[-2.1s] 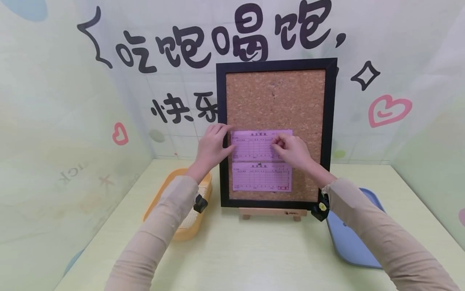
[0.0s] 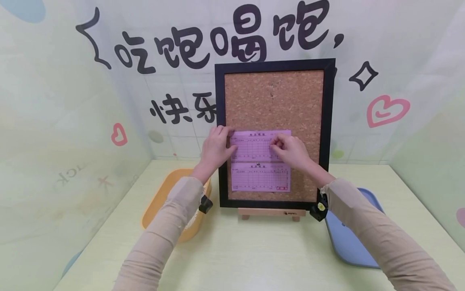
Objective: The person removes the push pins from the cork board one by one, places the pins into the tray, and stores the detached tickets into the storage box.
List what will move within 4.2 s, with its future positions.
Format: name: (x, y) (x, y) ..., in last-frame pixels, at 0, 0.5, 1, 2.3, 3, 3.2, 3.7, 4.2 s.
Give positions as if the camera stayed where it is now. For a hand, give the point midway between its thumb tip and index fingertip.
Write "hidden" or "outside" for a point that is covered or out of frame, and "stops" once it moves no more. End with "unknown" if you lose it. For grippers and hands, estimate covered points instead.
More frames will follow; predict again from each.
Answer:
pink paper ticket: (261, 145) (261, 146) (261, 146) (261, 146) (261, 146) (261, 145) (261, 146) (249, 147)
left hand: (229, 137) (228, 140) (227, 140) (226, 138) (227, 136) (227, 136) (227, 135) (214, 138)

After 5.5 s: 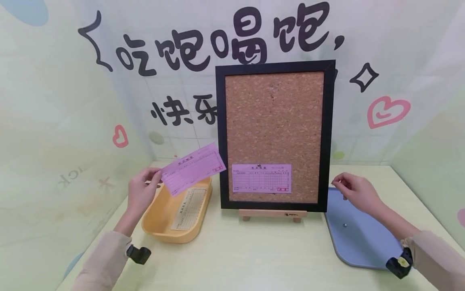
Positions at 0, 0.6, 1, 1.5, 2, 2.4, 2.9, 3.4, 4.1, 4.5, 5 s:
pink paper ticket: (193, 169) (173, 176) (176, 186) (180, 198) (186, 202) (187, 204) (189, 206) stops
small metal push pin: (332, 184) (341, 195) (343, 204) (343, 208) (341, 211) (342, 211) (342, 216) (344, 226) stops
left hand: (156, 172) (138, 182) (143, 192) (150, 201) (160, 206) (162, 206) (166, 212) (169, 216) (169, 217) (168, 213) (188, 195)
right hand: (326, 184) (335, 195) (336, 203) (336, 208) (335, 210) (335, 211) (335, 216) (336, 224) (335, 225) (337, 220) (335, 207)

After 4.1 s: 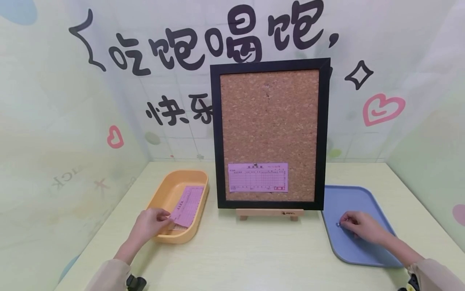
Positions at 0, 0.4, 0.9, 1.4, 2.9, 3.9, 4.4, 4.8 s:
left hand: (165, 218) (165, 214) (184, 195) (210, 182) (219, 170) stops
right hand: (332, 223) (334, 218) (331, 205) (320, 196) (259, 171) (251, 166) stops

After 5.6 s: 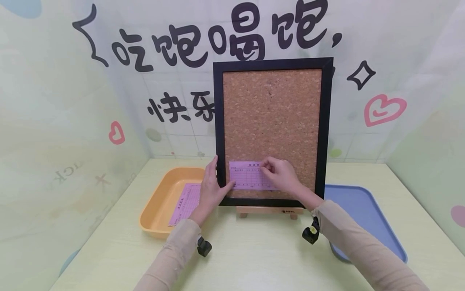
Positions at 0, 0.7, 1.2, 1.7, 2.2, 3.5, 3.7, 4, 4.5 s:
right hand: (255, 168) (263, 173) stops

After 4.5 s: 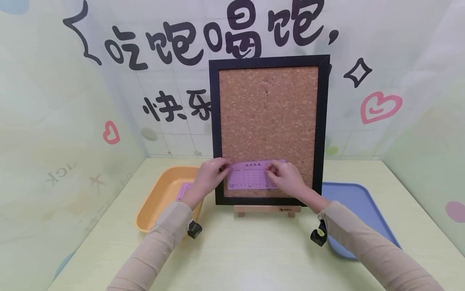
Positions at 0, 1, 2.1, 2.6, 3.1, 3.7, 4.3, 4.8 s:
pink paper ticket: (256, 175) (256, 175) (216, 169) (185, 172) (176, 178) (172, 192) (182, 199) (184, 203)
small metal push pin: hidden hidden (299, 183) (316, 192) (333, 197) (340, 207) (339, 208) (339, 215)
left hand: (225, 166) (224, 166) (180, 170) (150, 178) (143, 186) (143, 200) (159, 205) (164, 210)
right hand: (260, 172) (261, 173) (294, 183) (310, 192) (327, 199) (334, 207) (333, 210) (334, 214)

